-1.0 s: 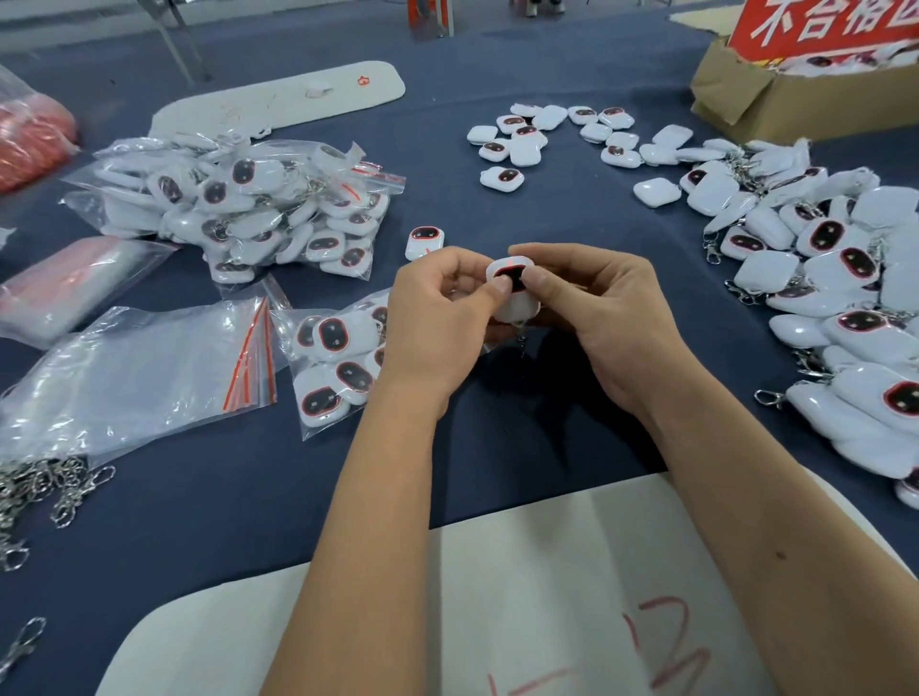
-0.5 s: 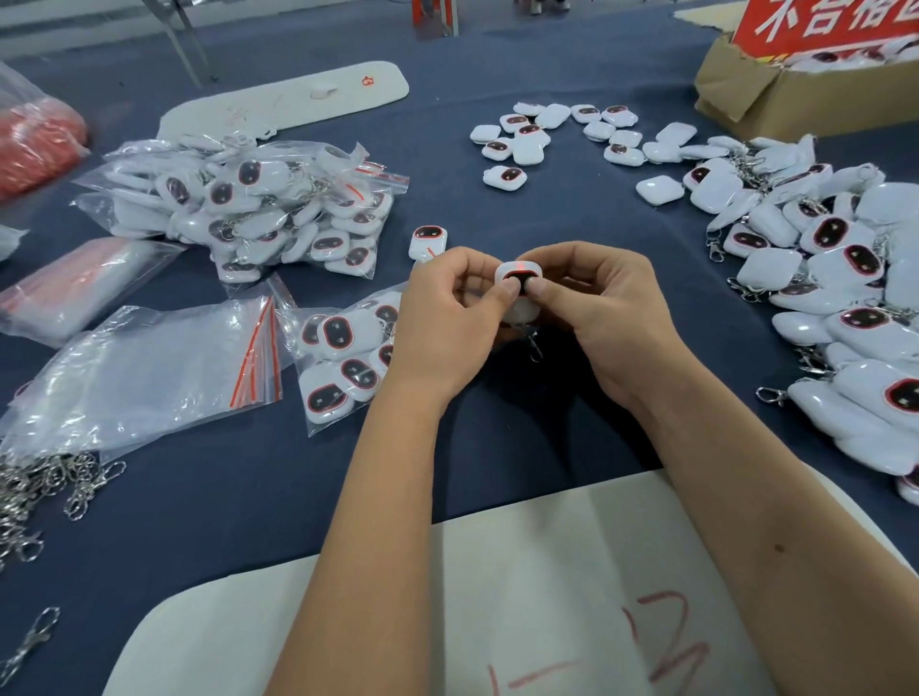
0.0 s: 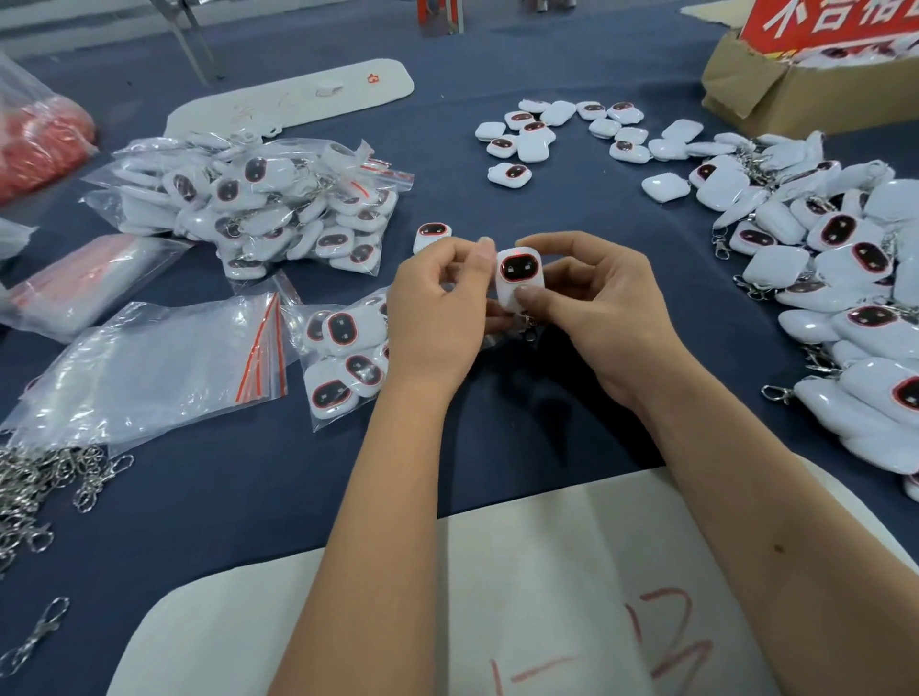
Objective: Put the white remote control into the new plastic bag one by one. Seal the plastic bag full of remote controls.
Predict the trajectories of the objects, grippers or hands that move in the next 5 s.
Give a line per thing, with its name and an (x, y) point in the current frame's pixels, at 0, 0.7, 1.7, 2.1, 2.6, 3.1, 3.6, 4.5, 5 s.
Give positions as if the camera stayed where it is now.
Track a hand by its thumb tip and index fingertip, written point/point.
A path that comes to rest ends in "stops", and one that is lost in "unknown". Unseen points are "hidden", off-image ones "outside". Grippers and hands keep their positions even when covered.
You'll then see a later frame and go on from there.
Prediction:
white remote control with keychain clip: (518, 278) (510, 275) (498, 255) hidden hidden hidden hidden hidden hidden
clear zip bag of white remote controls: (356, 353) (346, 347) (461, 275) (519, 348) (525, 373) (523, 390) (519, 390) (526, 393) (526, 394)
left hand: (482, 247)/(494, 271) (447, 294)/(442, 284) (429, 152)/(407, 187) (494, 301)/(498, 303) (456, 294)/(467, 299) (440, 317)/(440, 324) (429, 287)/(430, 281) (507, 285)/(505, 291) (504, 289)/(499, 294)
right hand: (518, 294)/(518, 254) (519, 282)/(518, 254) (513, 216)/(502, 223) (526, 199)/(523, 211) (542, 235)/(547, 273) (528, 255)/(534, 302) (535, 281)/(533, 290) (531, 281)/(530, 292) (525, 280)/(526, 292)

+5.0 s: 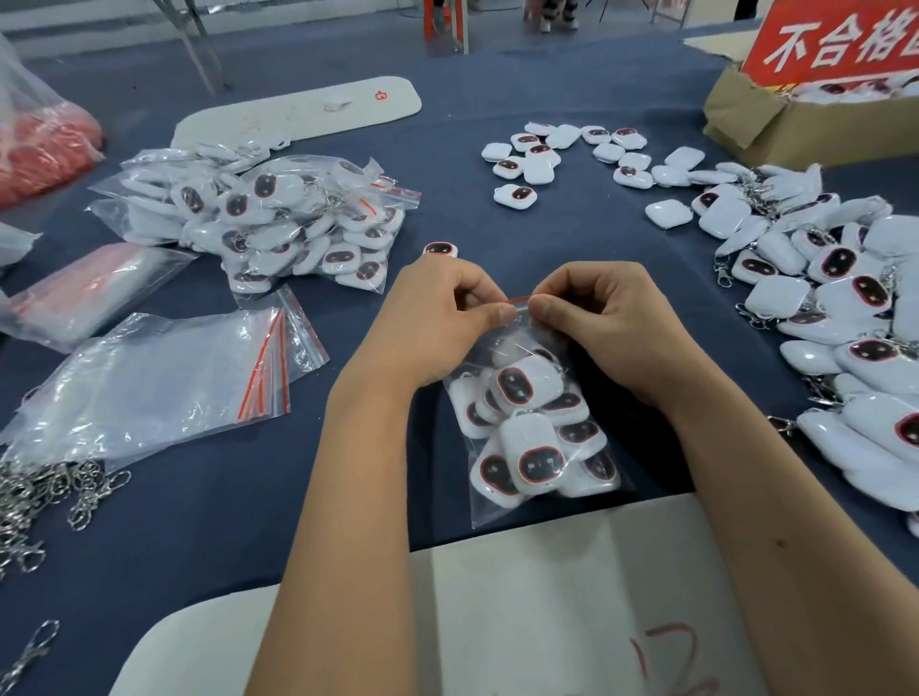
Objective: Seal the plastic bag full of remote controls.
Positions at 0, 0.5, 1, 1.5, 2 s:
left hand: (510, 312)/(505, 317) (496, 315)/(492, 317) (486, 314)/(485, 311) (469, 304)/(465, 310) (482, 305)/(481, 312)
right hand: (532, 304)/(533, 317) (523, 312)/(525, 319) (518, 312)/(521, 318) (520, 312)/(524, 318) (508, 306)/(509, 312)

